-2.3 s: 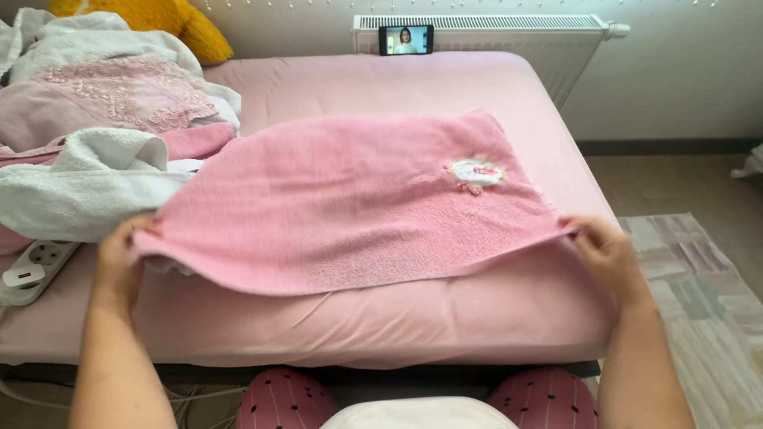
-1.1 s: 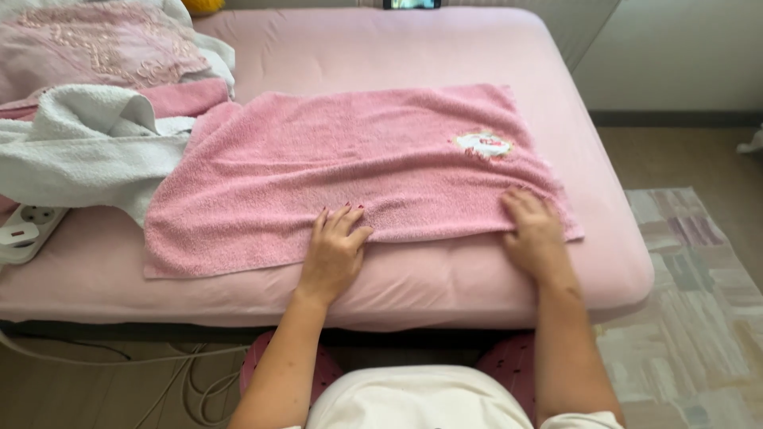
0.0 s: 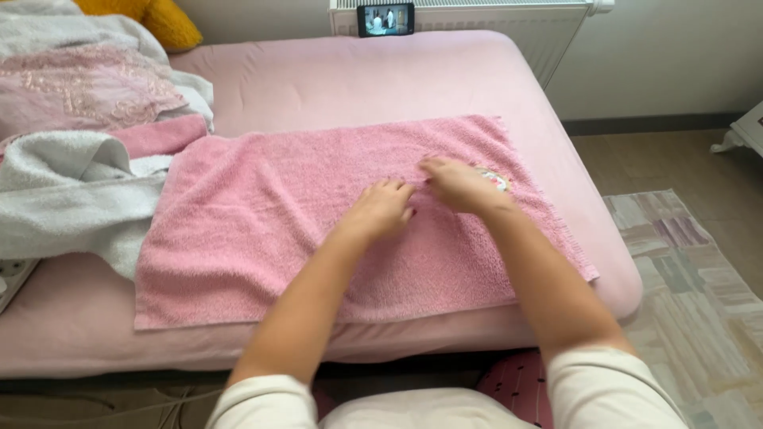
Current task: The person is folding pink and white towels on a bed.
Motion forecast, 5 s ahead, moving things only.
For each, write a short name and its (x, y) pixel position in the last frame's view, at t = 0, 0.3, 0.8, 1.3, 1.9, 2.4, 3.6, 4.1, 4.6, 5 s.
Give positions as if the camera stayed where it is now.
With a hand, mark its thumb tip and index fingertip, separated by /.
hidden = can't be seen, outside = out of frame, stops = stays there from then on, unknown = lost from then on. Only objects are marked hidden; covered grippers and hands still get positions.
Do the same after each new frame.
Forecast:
pink towel with oval emblem: (348, 217) (334, 233) (320, 221) (344, 228) (359, 223) (369, 223) (379, 223) (392, 216) stops
white towel with purple embroidery: (72, 200) (72, 200) (72, 200) (72, 200) (72, 200) (72, 200) (72, 200) (68, 208) outside (55, 192)
left hand: (414, 215)/(416, 195) (419, 201)/(402, 171) (411, 190)/(389, 161) (404, 189)/(379, 161) (367, 187)/(341, 162) (262, 206)/(239, 186) (236, 264)/(225, 250) (173, 226)/(157, 232) outside (81, 172)/(36, 156)
right hand: (435, 181)/(422, 165) (444, 186)/(453, 156) (462, 142)/(473, 122) (468, 147)/(489, 125) (385, 206)/(391, 172) (390, 202)/(397, 172) (395, 197)/(401, 170) (401, 198)/(405, 170) stops

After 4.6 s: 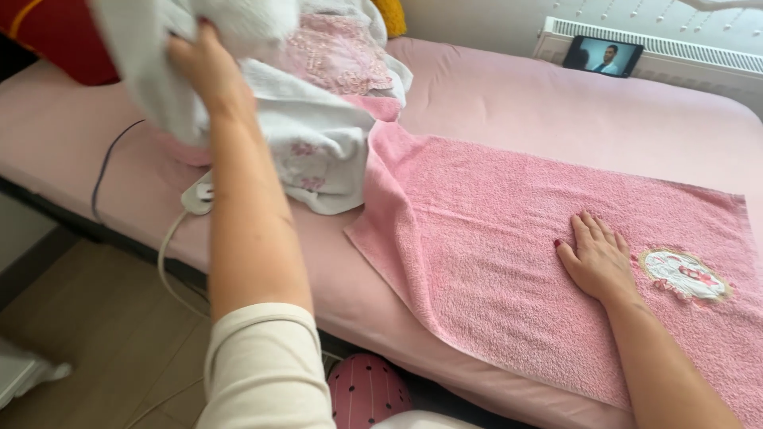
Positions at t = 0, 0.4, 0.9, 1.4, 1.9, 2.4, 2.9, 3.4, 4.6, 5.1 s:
pink towel with oval emblem: (548, 262) (548, 262) (548, 262) (548, 262) (548, 262) (548, 262) (548, 262) (553, 265) (537, 268) (518, 268)
white towel with purple embroidery: (244, 95) (269, 133) (266, 126) (210, 79) (220, 110) (226, 125) stops
plain dusty pink towel: (191, 149) (191, 149) (191, 149) (191, 149) (191, 149) (342, 98) (329, 100) (328, 122) stops
left hand: (202, 18)/(184, 8) (286, 121)/(260, 98) (339, 162)/(338, 161) (246, 55)/(190, 17) (301, 118)/(273, 87) (329, 122)/(329, 93) (324, 139)/(321, 108) (352, 221)/(343, 198) (362, 199)/(350, 179) (414, 184)/(386, 151)
right hand: (561, 245)/(576, 214) (560, 243)/(577, 211) (564, 244)/(579, 214) (568, 243)/(582, 212) (566, 242)/(581, 211) (564, 241)/(580, 211) (557, 242)/(573, 210) (552, 244)/(569, 214) (551, 247)/(566, 217) (549, 252)/(562, 223)

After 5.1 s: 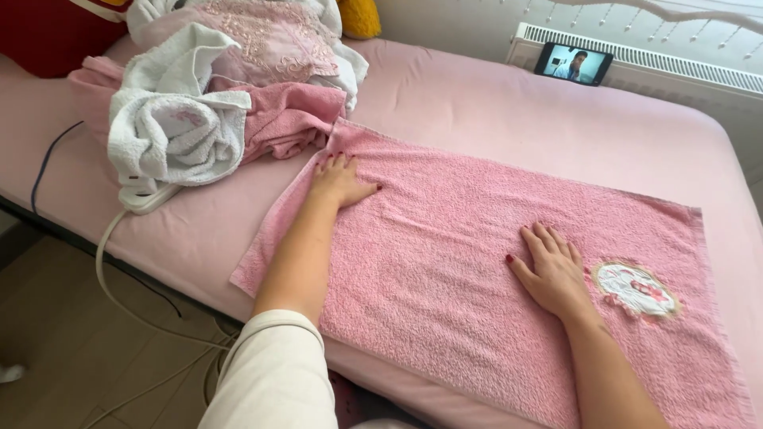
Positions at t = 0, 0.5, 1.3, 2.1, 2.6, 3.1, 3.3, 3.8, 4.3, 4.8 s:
pink towel with oval emblem: (483, 274) (473, 267) (477, 277) (471, 276) (491, 282) (497, 295) (482, 273) stops
left hand: (379, 188)/(354, 155) (351, 144)/(337, 123) (351, 147)/(338, 127) (314, 231)/(300, 201) (269, 256)/(263, 231) (244, 266)/(247, 254) (303, 254)/(310, 232) (321, 283)/(288, 252) (461, 299)/(446, 250) (456, 297)/(442, 251)
right hand: (511, 259)/(526, 229) (510, 257)/(526, 225) (509, 262)/(526, 229) (504, 261)/(521, 231) (462, 314)/(486, 268) (443, 337)/(463, 286) (438, 341)/(459, 289) (442, 352)/(463, 297) (477, 339)/(496, 293) (682, 404)/(748, 377)

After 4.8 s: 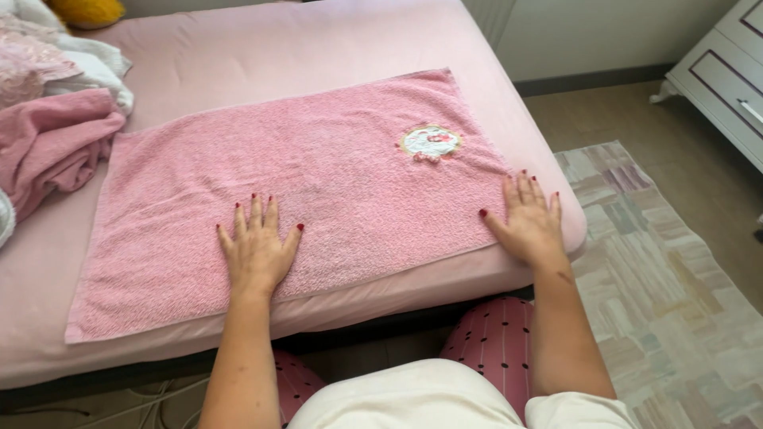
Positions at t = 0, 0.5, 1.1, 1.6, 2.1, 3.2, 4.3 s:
left hand: (302, 225)/(274, 195) (402, 199)/(367, 158) (435, 207)/(407, 158) (433, 211)/(404, 160) (428, 208)/(420, 173) (424, 200)/(422, 176) (425, 202)/(422, 178)
right hand: (482, 213)/(509, 173) (398, 159)/(401, 133) (401, 128)/(399, 104) (438, 102)/(448, 70) (428, 176)/(427, 129) (442, 181)/(424, 171) (435, 182)/(425, 160)

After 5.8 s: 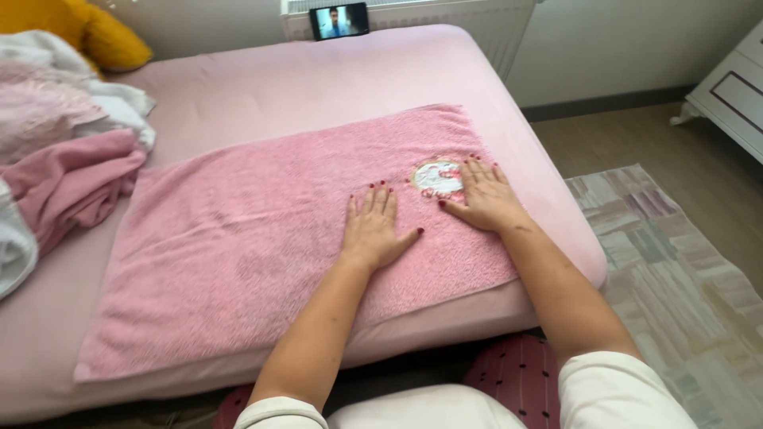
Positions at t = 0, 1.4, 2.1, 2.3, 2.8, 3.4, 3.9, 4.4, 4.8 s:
pink towel with oval emblem: (304, 236) (304, 236) (307, 229) (314, 233) (350, 212) (389, 199) (391, 202) (388, 200) (395, 192)
left hand: (423, 231)/(391, 187) (136, 326)/(74, 332) (114, 364)/(87, 353) (98, 353)/(78, 357) (285, 208)/(289, 193) (491, 220)/(493, 199) (353, 134)/(359, 134) (357, 118)/(352, 120) (409, 73)/(413, 82)
right hand: (441, 204)/(466, 162) (502, 241)/(527, 213) (516, 249)/(534, 224) (516, 245)/(536, 225) (403, 269)/(413, 237) (464, 241)/(476, 203) (468, 243)/(463, 225) (472, 245)/(469, 235) (485, 243)/(481, 235)

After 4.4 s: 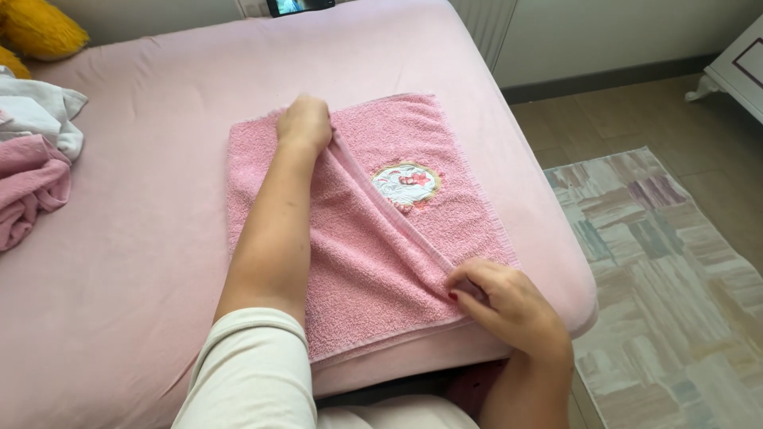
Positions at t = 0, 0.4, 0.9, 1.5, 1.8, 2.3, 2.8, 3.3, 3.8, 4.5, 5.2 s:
pink towel with oval emblem: (364, 226) (370, 219) (373, 218) (362, 225) (362, 225) (368, 234) (377, 239) (380, 229) (380, 236) (384, 237) (377, 238)
left hand: (332, 125)/(327, 127) (392, 70)/(398, 81) (422, 91)/(433, 85) (462, 179)/(445, 143) (471, 223)/(456, 184) (475, 343)/(476, 282) (394, 377)/(411, 334) (314, 245)/(316, 223) (319, 217)/(321, 210) (341, 200)/(333, 161) (319, 175)/(331, 148)
right hand: (455, 296)/(451, 284) (471, 293)/(467, 282) (513, 275)/(506, 267) (472, 256)/(476, 217) (478, 265)/(481, 232) (494, 280)/(509, 273) (509, 287)/(529, 273) (366, 231)/(377, 195) (392, 193)/(401, 172) (350, 177)/(355, 149) (344, 176)/(346, 145)

